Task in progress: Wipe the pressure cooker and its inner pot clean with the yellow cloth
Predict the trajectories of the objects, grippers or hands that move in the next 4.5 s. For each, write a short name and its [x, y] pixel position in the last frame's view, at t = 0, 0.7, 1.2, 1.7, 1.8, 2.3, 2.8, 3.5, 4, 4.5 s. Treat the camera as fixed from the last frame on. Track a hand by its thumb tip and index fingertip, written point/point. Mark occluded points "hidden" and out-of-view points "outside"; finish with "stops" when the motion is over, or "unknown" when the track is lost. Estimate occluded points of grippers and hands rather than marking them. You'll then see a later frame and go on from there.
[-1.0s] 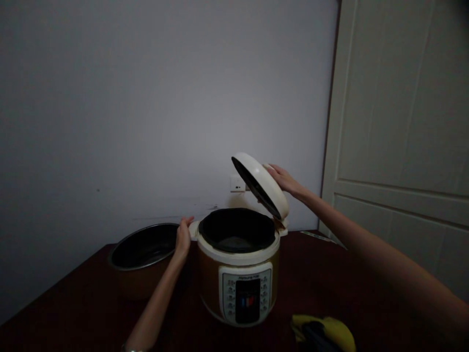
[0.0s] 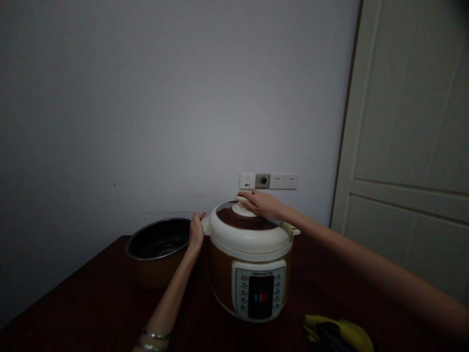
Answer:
yellow cloth with dark backing: [338, 333] [338, 333] [332, 315] [327, 301] [334, 277] [290, 211] [291, 212] [298, 217] [308, 219] [290, 213]
left hand: [196, 212]/[206, 213] [198, 214]/[206, 214] [207, 217]/[208, 215] [216, 206]/[219, 204] [222, 209]/[226, 207] [227, 215]/[235, 217] stops
right hand: [242, 201]/[239, 194] [257, 196]/[254, 187] unknown

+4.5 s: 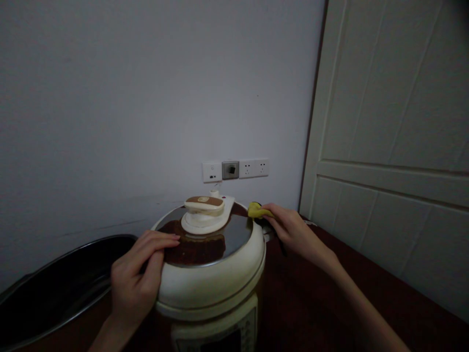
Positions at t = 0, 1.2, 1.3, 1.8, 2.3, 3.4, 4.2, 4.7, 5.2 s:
yellow cloth with dark backing: [261, 214] [229, 287] [207, 300] [111, 271] [108, 307] hidden [230, 239] [244, 222] [225, 265]
left hand: [164, 247]/[178, 247] [140, 221]/[157, 219] [139, 221]/[156, 219] [114, 221]/[137, 219] [74, 221]/[105, 214] [151, 226]/[165, 228] [151, 229]/[165, 233] stops
right hand: [264, 217]/[254, 215] [240, 300]/[220, 276] [223, 320]/[197, 302] [119, 268]/[133, 260] [138, 326]/[117, 310] unknown

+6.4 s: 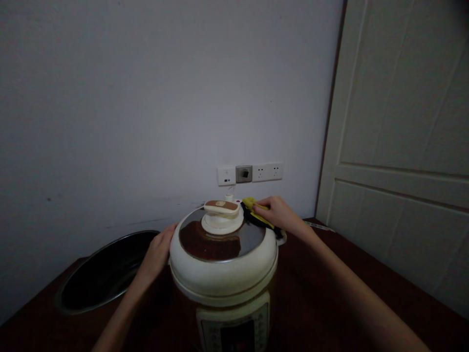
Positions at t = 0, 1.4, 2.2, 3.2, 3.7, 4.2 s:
yellow cloth with dark backing: [256, 211] [261, 231] [261, 205] [178, 270] [187, 274] [189, 224]
left hand: [177, 226]/[185, 226] [226, 277]/[242, 257] [249, 269]/[247, 239] [129, 282]/[140, 277] [188, 312]/[189, 272] [182, 231]/[189, 217]
right hand: [253, 207]/[261, 220] [255, 235]/[248, 233] [252, 198]/[249, 203] [169, 289]/[165, 276] [203, 281]/[188, 235] [261, 222]/[259, 208]

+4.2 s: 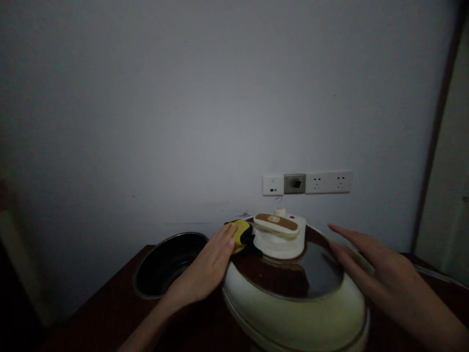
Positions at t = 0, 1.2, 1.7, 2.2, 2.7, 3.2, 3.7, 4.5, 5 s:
yellow cloth with dark backing: [239, 236] [234, 228] [243, 222] [241, 223] [213, 259] [220, 233] [223, 251] [298, 280] [279, 285]
left hand: [234, 243]/[238, 227] [235, 225]/[244, 229] [248, 233]/[258, 219] [247, 230]/[255, 223] [207, 269]/[215, 248] [220, 234]/[224, 246] [224, 263]/[229, 242] [326, 320]/[342, 309] [244, 240]/[247, 228]
right hand: [334, 251]/[326, 230] [337, 248]/[324, 236] [337, 248]/[320, 237] [335, 244]/[321, 233] [336, 244]/[319, 235] [336, 246]/[321, 235] [335, 243]/[320, 236] [353, 328]/[326, 257] [291, 326]/[272, 292]

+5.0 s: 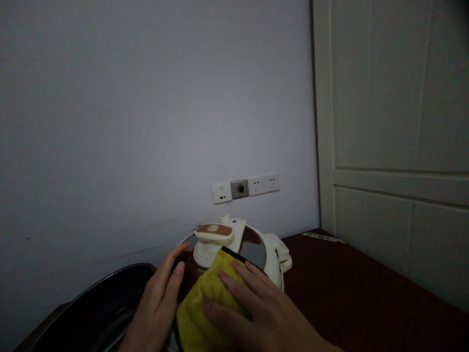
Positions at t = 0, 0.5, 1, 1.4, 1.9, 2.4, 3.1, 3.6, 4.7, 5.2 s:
yellow cloth with dark backing: [213, 298] [258, 235] [272, 232] [299, 228] [283, 237] [289, 240] [240, 214] [243, 239] [220, 234] [232, 216]
left hand: [182, 261]/[189, 246] [192, 269]/[195, 250] [192, 270]/[196, 253] [190, 272]/[196, 255] [187, 272]/[193, 257] [188, 272]/[195, 256] [190, 273]/[198, 259] [190, 272]/[200, 260] stops
right hand: [222, 338]/[204, 310] [257, 231]/[252, 237] [276, 232]/[272, 237] [306, 234]/[298, 225] [278, 235]/[275, 234] [283, 237]/[277, 232] [237, 215]/[235, 213] [235, 247]/[237, 258] [215, 245]/[206, 242] [223, 219]/[215, 213]

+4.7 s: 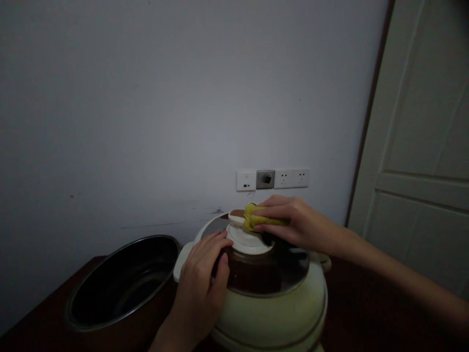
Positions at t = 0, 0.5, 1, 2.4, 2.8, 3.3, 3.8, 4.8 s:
yellow cloth with dark backing: [262, 220] [273, 203] [281, 214] [301, 218] [244, 207] [286, 227] [225, 242] [298, 213]
left hand: [224, 255]/[234, 244] [224, 254]/[235, 244] [223, 255]/[234, 244] [224, 254]/[235, 245] [224, 256]/[234, 245] [224, 255]/[234, 245] [217, 250]/[214, 233] [218, 252]/[216, 233]
right hand: [257, 230]/[244, 226] [263, 205]/[252, 197] [266, 220]/[256, 215] [286, 224]/[276, 219] [238, 210]/[232, 206] [274, 230]/[266, 229] [232, 250]/[224, 245] [288, 207]/[283, 208]

